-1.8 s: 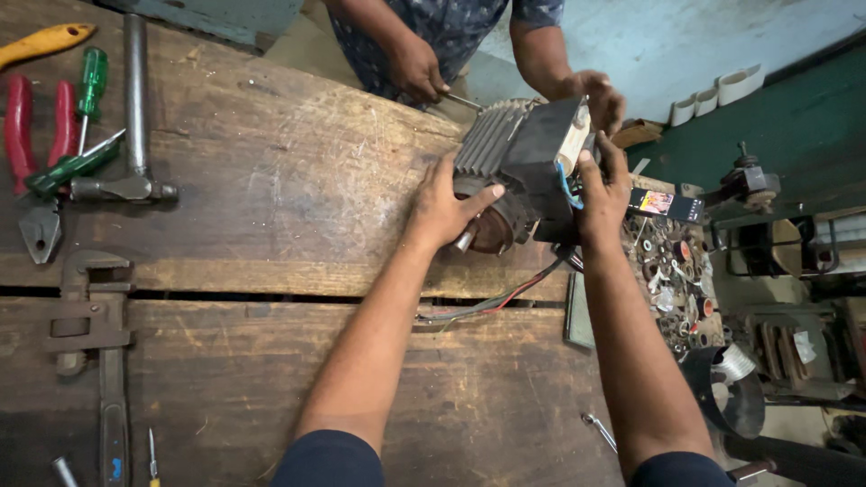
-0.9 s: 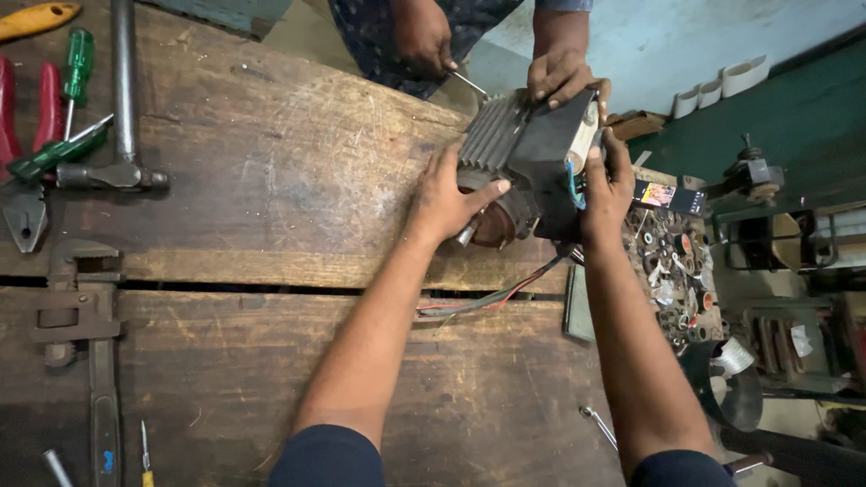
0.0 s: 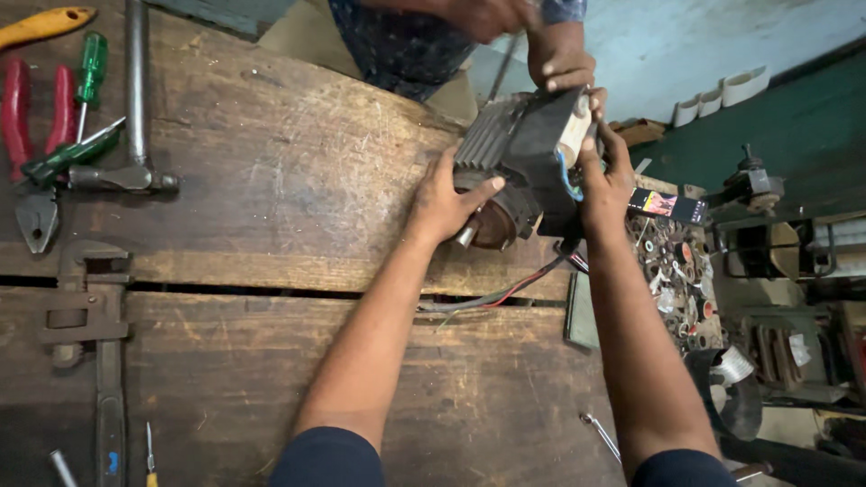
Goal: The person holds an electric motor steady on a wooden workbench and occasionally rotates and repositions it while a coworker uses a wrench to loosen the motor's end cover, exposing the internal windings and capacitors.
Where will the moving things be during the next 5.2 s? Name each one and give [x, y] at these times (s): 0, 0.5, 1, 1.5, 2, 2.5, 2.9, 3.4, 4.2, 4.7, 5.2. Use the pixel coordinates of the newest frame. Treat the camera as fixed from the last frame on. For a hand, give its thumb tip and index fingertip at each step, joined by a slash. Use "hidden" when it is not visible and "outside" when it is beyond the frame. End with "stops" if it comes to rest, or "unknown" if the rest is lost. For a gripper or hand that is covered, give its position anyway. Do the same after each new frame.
dark gray finned electric motor: [522, 162] [511, 152] [513, 154] [510, 152] [512, 152] [510, 153] [506, 153] [505, 153] [502, 153] [521, 167] [515, 161]
left hand: [499, 185]/[455, 142] [485, 171]/[445, 137] [490, 172]/[450, 135] [486, 174]/[451, 140] [487, 172]/[446, 136] [488, 171]/[451, 137] [480, 170]/[447, 136] [477, 171]/[443, 138] [476, 171]/[441, 137] [499, 190]/[458, 145] [492, 183]/[452, 140]
right hand: [588, 143]/[600, 125] [571, 120]/[590, 103] [574, 121]/[594, 104] [573, 119]/[592, 102] [573, 118]/[592, 102] [573, 119]/[592, 103] [567, 118]/[587, 103] [565, 117]/[585, 102] [564, 120]/[583, 103] [589, 151]/[600, 134] [581, 136]/[595, 122]

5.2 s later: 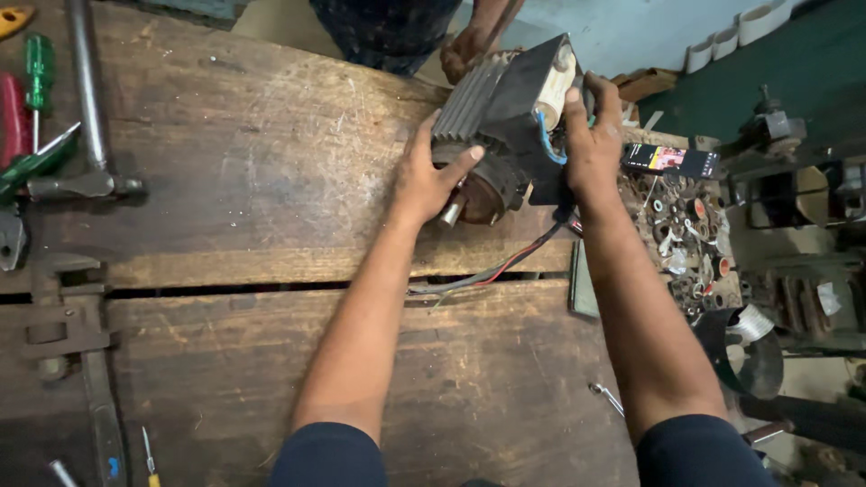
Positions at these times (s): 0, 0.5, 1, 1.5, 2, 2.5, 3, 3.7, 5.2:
dark gray finned electric motor: [503, 129] [485, 119] [484, 116] [496, 122] [494, 121] [494, 121] [495, 119] [492, 119] [512, 134]
left hand: [480, 154]/[436, 112] [453, 138]/[426, 111] [456, 135]/[428, 111] [467, 146]/[439, 110] [465, 143]/[438, 109] [465, 143]/[433, 111] [465, 144]/[432, 109] [462, 142]/[433, 109] [488, 160]/[446, 113]
right hand: [573, 94]/[589, 77] [542, 69]/[565, 49] [543, 64]/[566, 44] [558, 75]/[578, 57] [556, 72]/[577, 55] [559, 74]/[578, 58] [559, 73]/[578, 57] [553, 70]/[574, 53] [587, 105]/[597, 86]

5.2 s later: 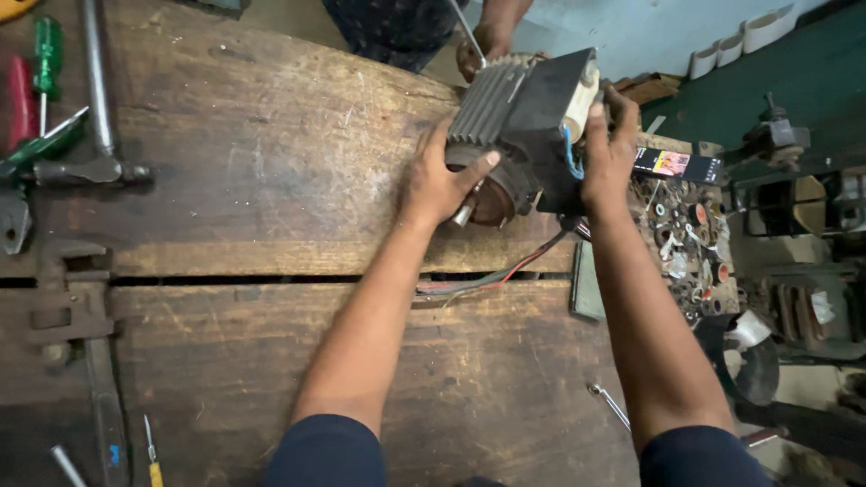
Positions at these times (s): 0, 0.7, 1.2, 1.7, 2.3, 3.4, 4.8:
dark gray finned electric motor: [520, 134] [508, 129] [495, 113] [500, 120] [506, 121] [509, 130] [500, 119]
left hand: [496, 159]/[454, 110] [485, 151]/[447, 107] [464, 136]/[437, 107] [469, 138]/[442, 108] [477, 144]/[442, 109] [484, 152]/[443, 109] [468, 140]/[439, 106]
right hand: [595, 107]/[606, 89] [585, 93]/[599, 79] [556, 60]/[580, 46] [567, 71]/[588, 57] [577, 81]/[595, 67] [582, 95]/[597, 81] [564, 71]/[586, 54]

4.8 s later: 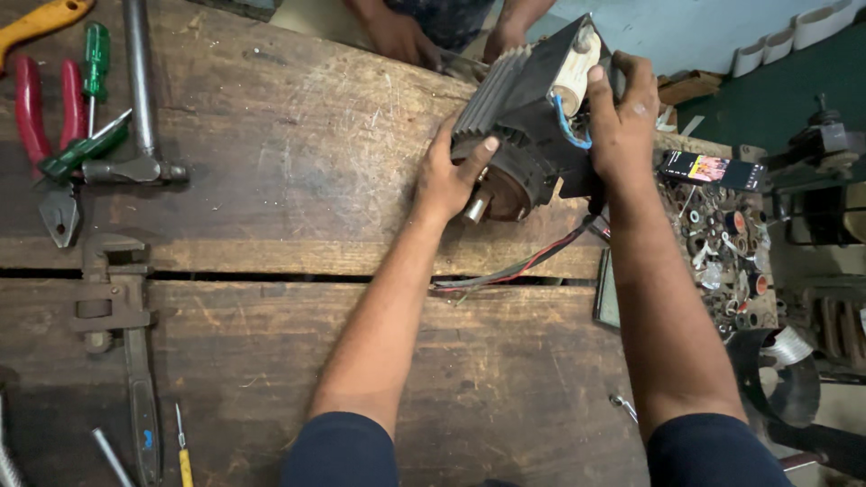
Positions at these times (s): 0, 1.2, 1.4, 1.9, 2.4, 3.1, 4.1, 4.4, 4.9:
dark gray finned electric motor: [528, 122] [541, 135] [556, 152] [538, 154] [535, 156] [523, 140] stops
left hand: [494, 143]/[466, 107] [506, 161]/[470, 116] [517, 172]/[489, 118] [500, 170]/[476, 126] [503, 194]/[472, 119] [479, 173]/[448, 114] stops
right hand: [596, 73]/[621, 55] [659, 185]/[667, 128] [663, 207]/[652, 151] [617, 183]/[594, 157] [600, 176]/[597, 154] [575, 178]/[595, 146] [579, 179]/[603, 140] stops

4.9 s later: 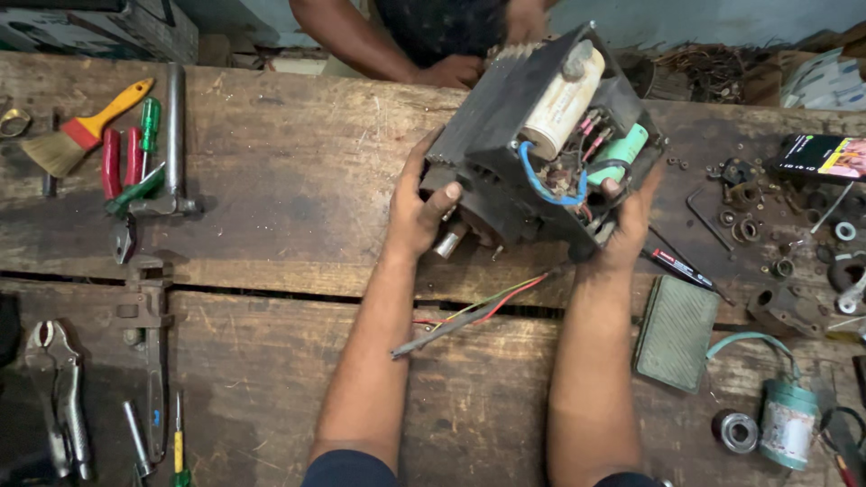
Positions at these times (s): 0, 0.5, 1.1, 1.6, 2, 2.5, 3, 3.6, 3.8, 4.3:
dark gray finned electric motor: [533, 145] [530, 143] [539, 149] [545, 154] [549, 155] [548, 153] [543, 145] stops
left hand: [457, 188]/[440, 132] [452, 186]/[439, 131] [473, 187]/[451, 127] [480, 190]/[457, 129] [477, 188]/[457, 127] [478, 187]/[456, 126] [472, 182]/[452, 124] stops
right hand: [611, 183]/[649, 131] [609, 185]/[648, 132] [625, 186]/[665, 134] [631, 194]/[667, 140] [630, 193]/[669, 144] [627, 191]/[669, 138] [629, 181]/[669, 131] stops

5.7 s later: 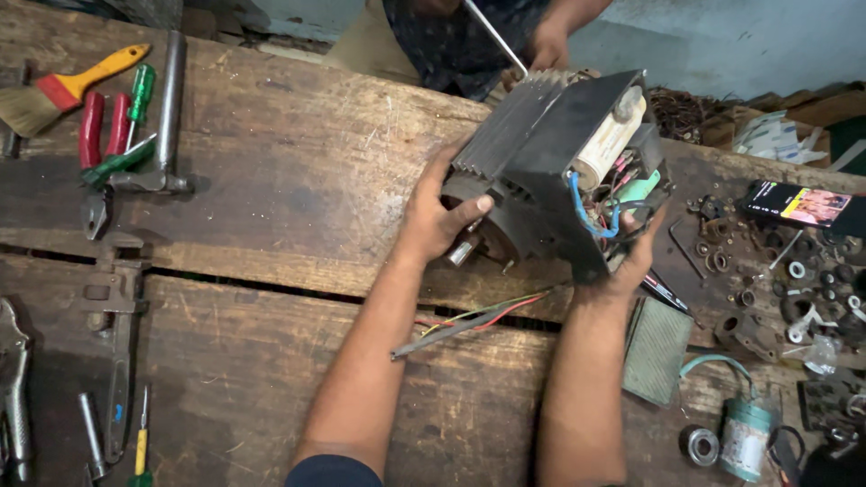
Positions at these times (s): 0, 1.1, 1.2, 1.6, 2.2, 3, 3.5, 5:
dark gray finned electric motor: [552, 172] [539, 164] [542, 166] [544, 166] [544, 165] [546, 168] [549, 170] [539, 155]
left hand: [488, 206]/[467, 140] [469, 187]/[455, 134] [471, 190]/[456, 138] [475, 195]/[458, 139] [474, 193]/[460, 137] [482, 197]/[463, 137] [483, 197]/[462, 136] [465, 184]/[454, 136]

